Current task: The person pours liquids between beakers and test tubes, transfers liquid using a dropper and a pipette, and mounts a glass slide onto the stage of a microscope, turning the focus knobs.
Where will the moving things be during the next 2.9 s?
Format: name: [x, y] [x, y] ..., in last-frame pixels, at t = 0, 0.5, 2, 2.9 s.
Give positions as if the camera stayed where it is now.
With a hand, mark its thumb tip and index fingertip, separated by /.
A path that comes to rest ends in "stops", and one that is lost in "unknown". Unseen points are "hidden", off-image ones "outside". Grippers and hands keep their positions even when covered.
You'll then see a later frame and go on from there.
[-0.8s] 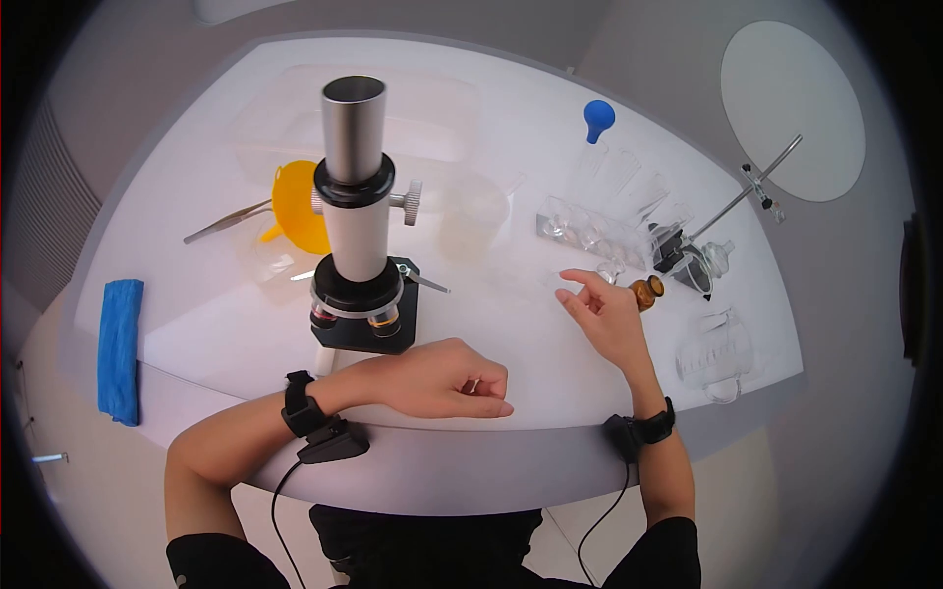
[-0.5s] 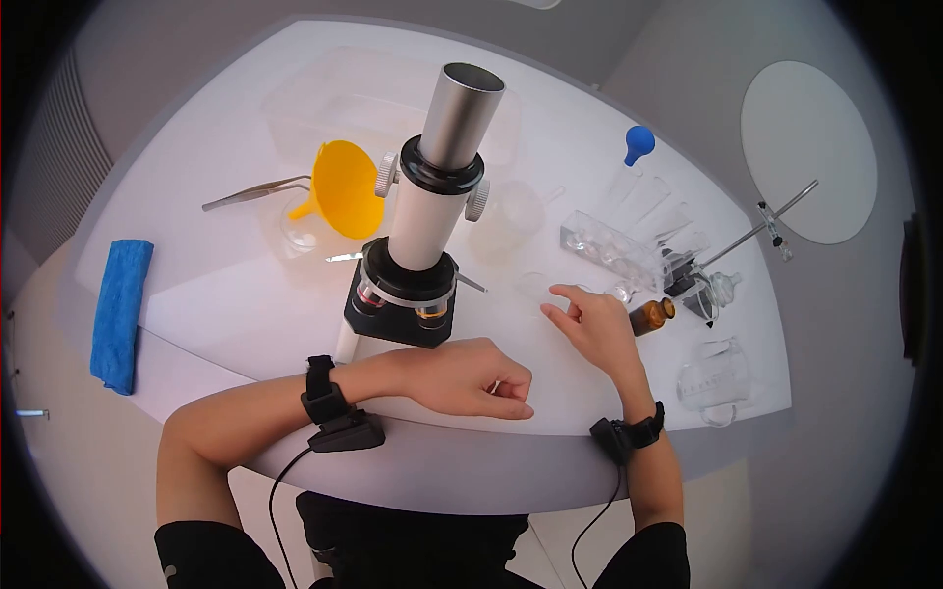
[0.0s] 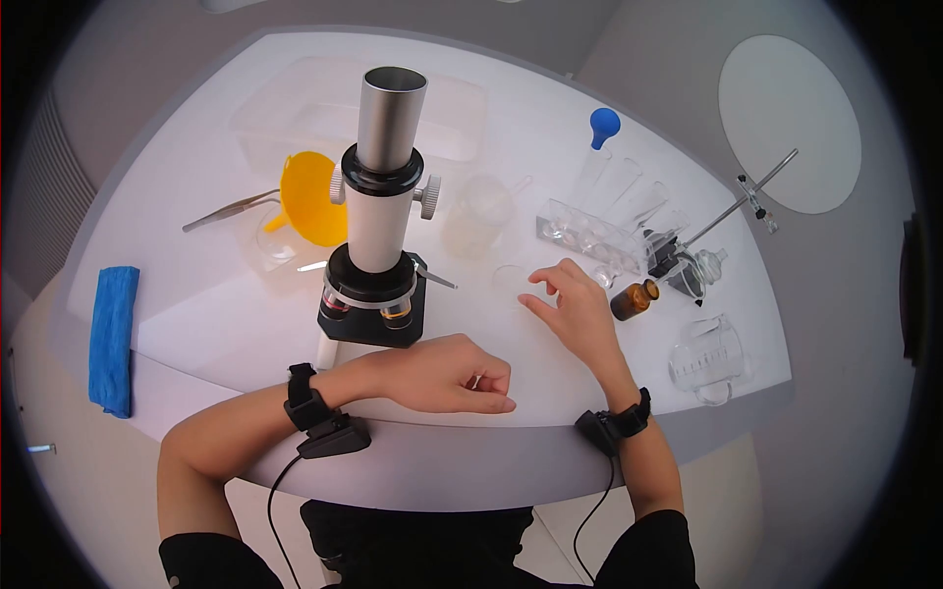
clear glass slide: [523, 289] [522, 289] [498, 234] [547, 295]
right hand: [528, 300]/[539, 284] [537, 293]/[540, 282] [531, 221]/[540, 220] [550, 283]/[549, 287]

